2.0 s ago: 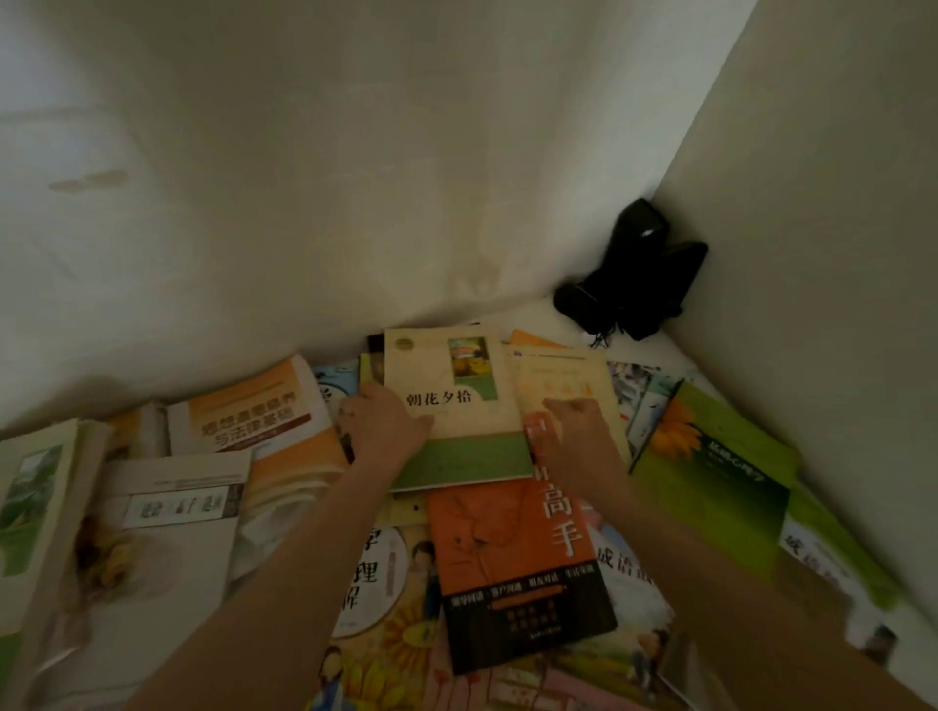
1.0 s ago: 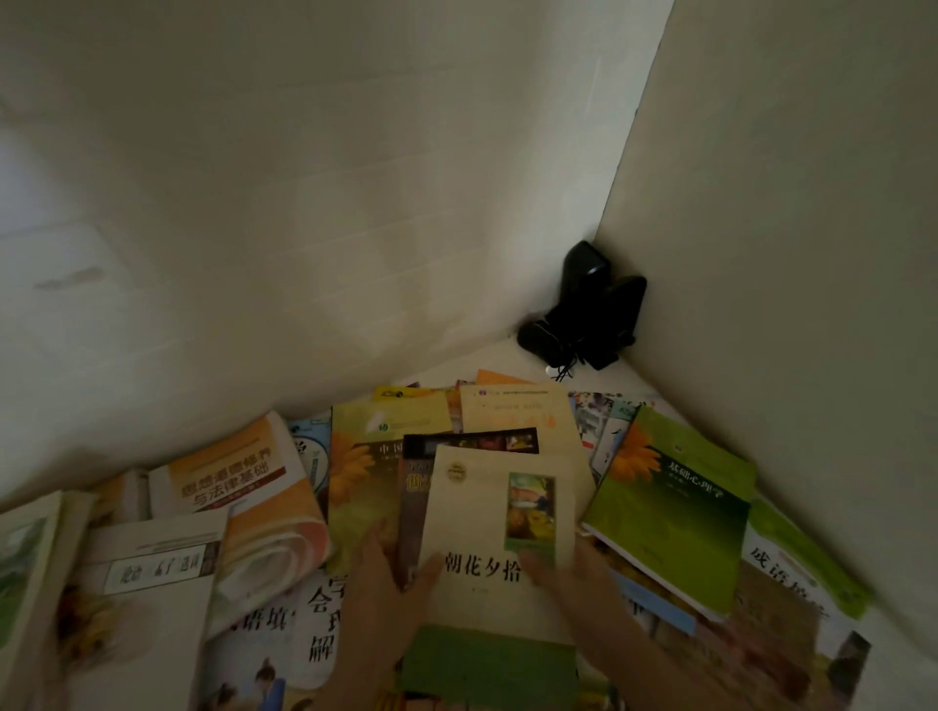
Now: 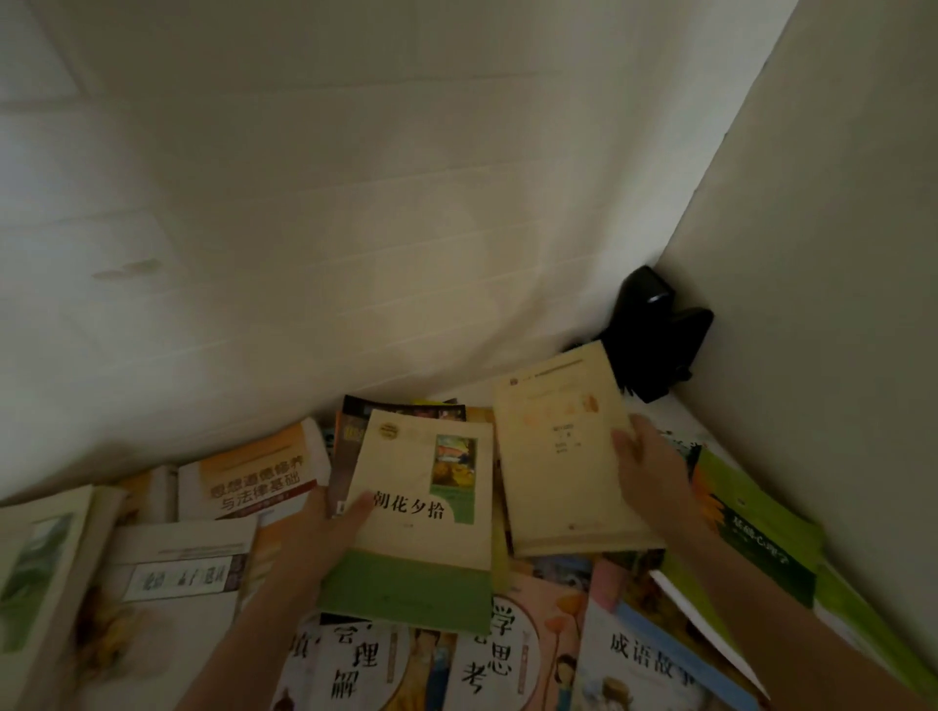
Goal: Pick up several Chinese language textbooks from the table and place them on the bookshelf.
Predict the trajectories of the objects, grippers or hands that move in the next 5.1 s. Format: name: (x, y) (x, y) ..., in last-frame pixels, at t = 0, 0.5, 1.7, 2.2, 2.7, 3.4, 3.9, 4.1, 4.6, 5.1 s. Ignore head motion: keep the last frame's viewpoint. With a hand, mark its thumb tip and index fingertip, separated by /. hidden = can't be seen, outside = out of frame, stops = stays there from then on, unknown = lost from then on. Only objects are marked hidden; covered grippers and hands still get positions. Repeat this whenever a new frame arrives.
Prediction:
cream and green book 朝花夕拾: (418, 520) (356, 511) hidden hidden hidden hidden hidden hidden hidden hidden
pale yellow textbook 现代汉语: (572, 452) (439, 512) (496, 462) (731, 566) (753, 580) (673, 544) (461, 634) (477, 650) hidden hidden
left hand: (378, 490)/(359, 487) (408, 496)/(357, 478) (467, 497)/(432, 431) (698, 552)/(663, 534) (715, 544)/(660, 488) (644, 520)/(597, 468) (397, 640)/(362, 563) (411, 656)/(380, 583) unknown
right hand: (618, 429)/(616, 420) (480, 496)/(500, 478) (509, 485)/(547, 437) (754, 568)/(766, 562) (766, 586)/(776, 600) (708, 537)/(719, 500) (492, 649)/(510, 572) (486, 656)/(517, 590) outside unknown

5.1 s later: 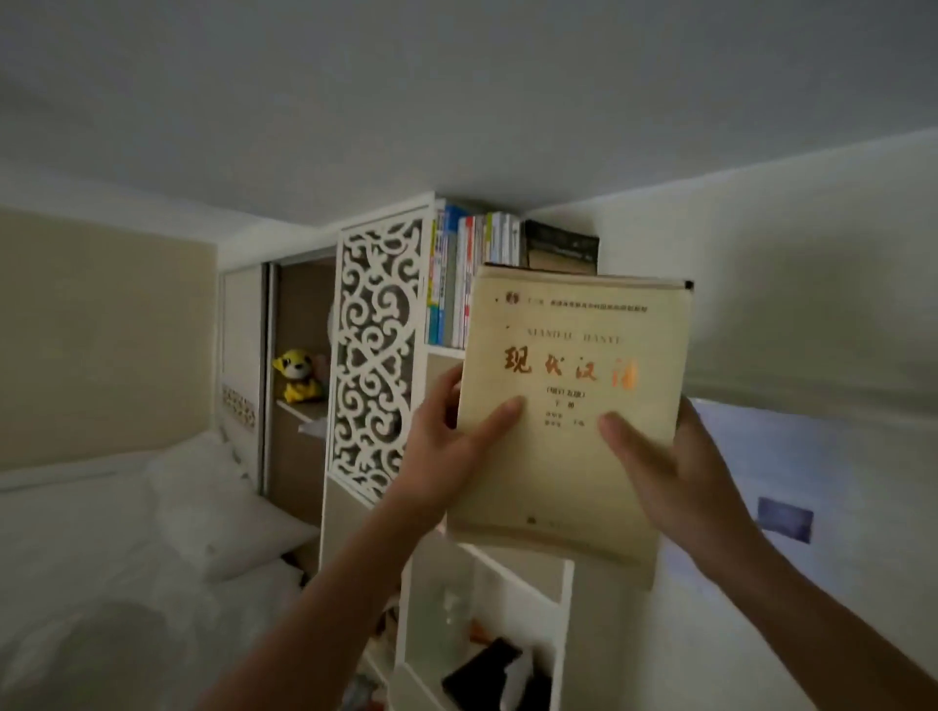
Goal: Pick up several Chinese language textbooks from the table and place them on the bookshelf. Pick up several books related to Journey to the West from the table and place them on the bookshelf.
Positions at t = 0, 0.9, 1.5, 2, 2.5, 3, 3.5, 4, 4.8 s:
cream and green book 朝花夕拾: hidden hidden (541, 275) (540, 285) (539, 295) hidden hidden hidden hidden
orange and black book 回话高手: hidden hidden (533, 267) (533, 276) (534, 293) hidden hidden hidden hidden
pale yellow textbook 现代汉语: (569, 418) (601, 295) (578, 301) (563, 296) (567, 299) hidden hidden hidden hidden
green psychology book with orange flower: hidden (546, 255) (524, 262) (524, 268) (525, 293) hidden hidden hidden hidden
left hand: (517, 406)/(489, 367) (586, 280)/(555, 268) (563, 339)/(539, 279) (554, 354)/(545, 286) (578, 381)/(583, 373) outside outside outside outside
right hand: (604, 419)/(615, 392) (624, 331)/(629, 288) (593, 334)/(604, 307) (554, 361)/(570, 290) (573, 374)/(561, 374) outside outside outside outside

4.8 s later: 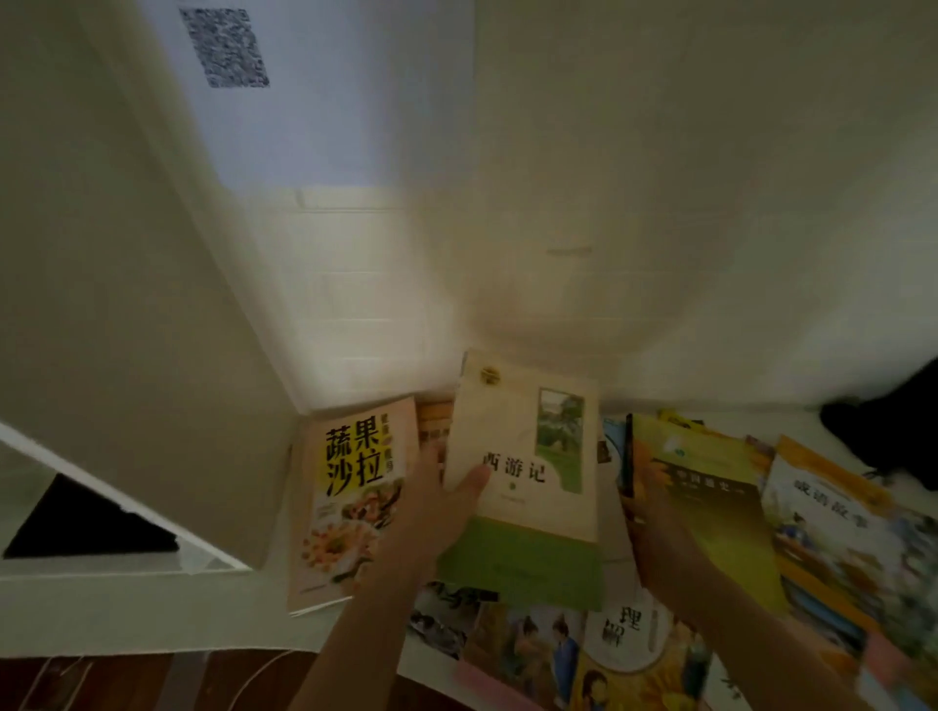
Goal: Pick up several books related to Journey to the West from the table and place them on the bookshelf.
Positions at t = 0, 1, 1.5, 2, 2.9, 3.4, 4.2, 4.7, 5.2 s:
cream and green Journey to the West book: (522, 481) (692, 521) (735, 531) (798, 677) outside outside outside outside (878, 655)
left hand: (485, 462)/(465, 451) (669, 500)/(629, 488) (729, 507)/(653, 486) (823, 658)/(729, 588) outside outside outside (912, 667)/(889, 541) (836, 683)/(801, 575)
right hand: (636, 462)/(588, 493) (744, 540)/(748, 524) (807, 544)/(815, 527) outside/(889, 701) outside outside outside outside outside

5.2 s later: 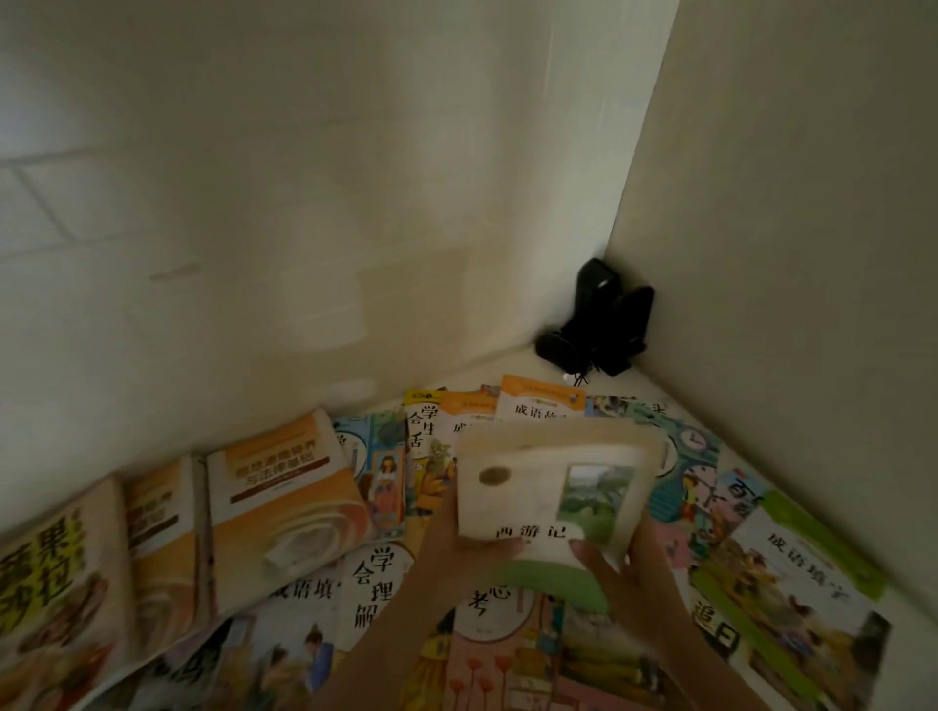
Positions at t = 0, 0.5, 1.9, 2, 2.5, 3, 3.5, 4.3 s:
cream and green Journey to the West book: (550, 516) (64, 477) hidden hidden hidden hidden hidden hidden
left hand: (518, 555)/(487, 481) outside unknown
right hand: (572, 543)/(595, 490) (146, 488)/(172, 403) unknown

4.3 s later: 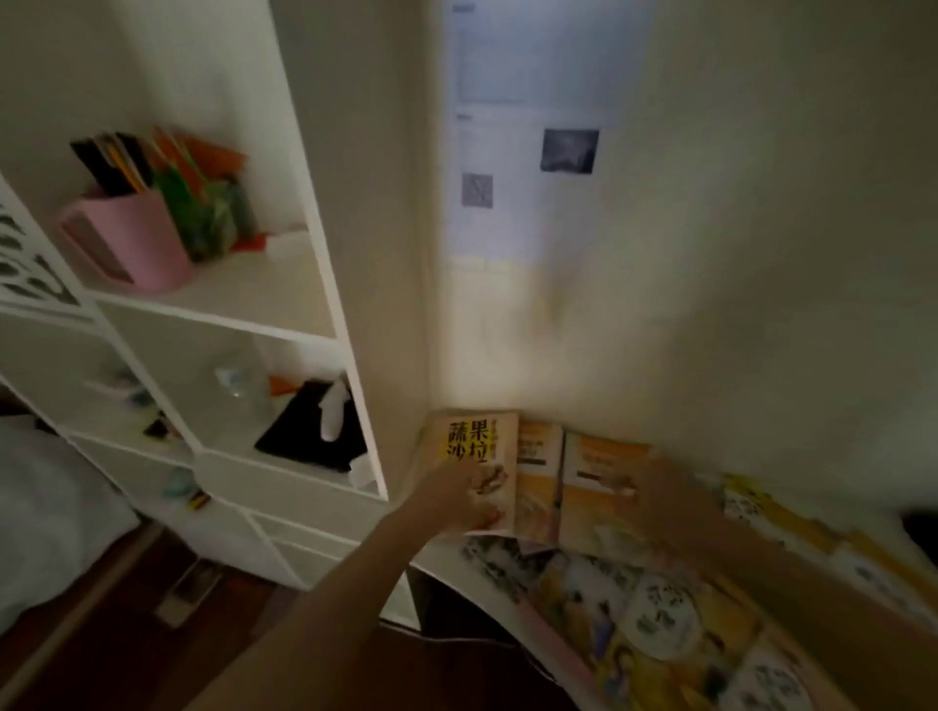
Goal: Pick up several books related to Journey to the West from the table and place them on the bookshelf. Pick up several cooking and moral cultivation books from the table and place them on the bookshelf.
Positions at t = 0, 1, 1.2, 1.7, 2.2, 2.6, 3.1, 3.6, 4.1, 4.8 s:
fruit and vegetable salad cookbook: (472, 469) (540, 465) (578, 464) (545, 467) (582, 445) (625, 488) (625, 491) (583, 431) (579, 445) (647, 405)
pale yellow textbook 现代汉语: hidden (454, 459) (463, 470) (462, 483) (532, 416) hidden hidden hidden hidden hidden
orange and white moral cultivation textbook: (538, 481) (538, 481) (538, 481) (538, 481) (538, 481) (509, 477) (513, 471) (635, 500) (621, 513) (632, 462)
orange and white moral cultivation textbook: (604, 495) (604, 495) (604, 495) (604, 495) hidden hidden hidden hidden hidden (647, 385)
left hand: (502, 507)/(496, 471) (484, 473)/(478, 468) (469, 482)/(433, 464) (465, 492)/(427, 499) (523, 432)/(549, 441) (526, 475)/(517, 456) (494, 455)/(479, 451) (603, 469)/(599, 471) (597, 481)/(571, 486) (597, 454)/(587, 410)
right hand: (599, 486)/(603, 492) (568, 469)/(571, 462) (612, 482)/(618, 476) (576, 482)/(581, 474) (613, 479)/(642, 461) (650, 519)/(659, 501) (655, 515)/(659, 497) (721, 484)/(679, 521) (638, 499)/(658, 513) (642, 480)/(661, 452)

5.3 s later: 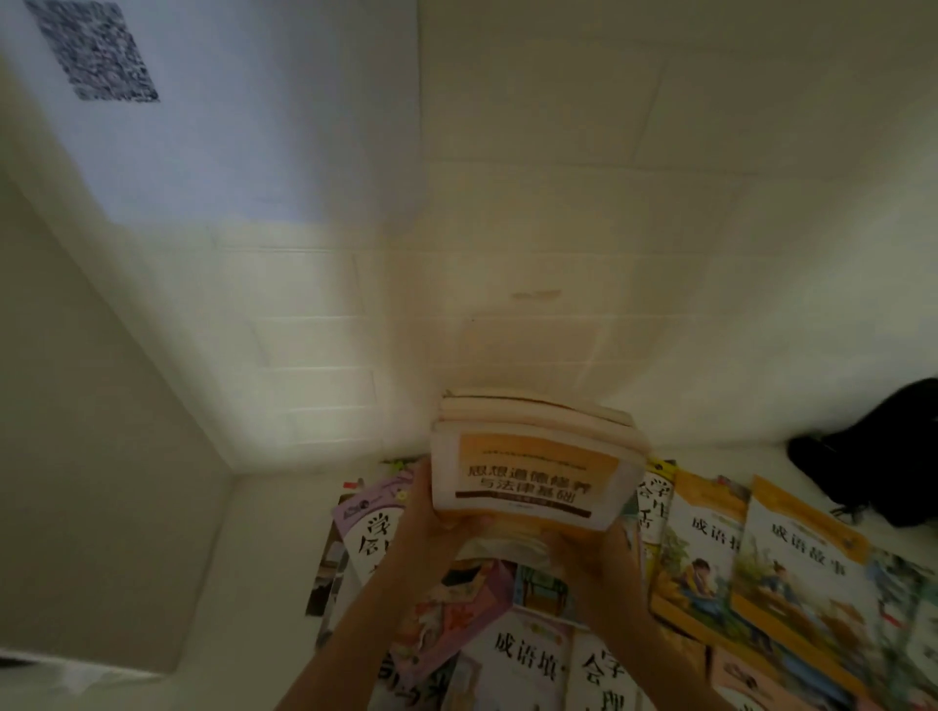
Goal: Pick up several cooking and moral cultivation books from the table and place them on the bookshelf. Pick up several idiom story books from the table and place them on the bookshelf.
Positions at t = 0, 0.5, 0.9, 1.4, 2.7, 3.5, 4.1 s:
orange and white moral cultivation textbook: (528, 495) outside hidden hidden hidden hidden hidden
left hand: (488, 523)/(458, 463) outside/(2, 553) unknown
right hand: (547, 538)/(581, 481) (401, 663)/(402, 508) unknown

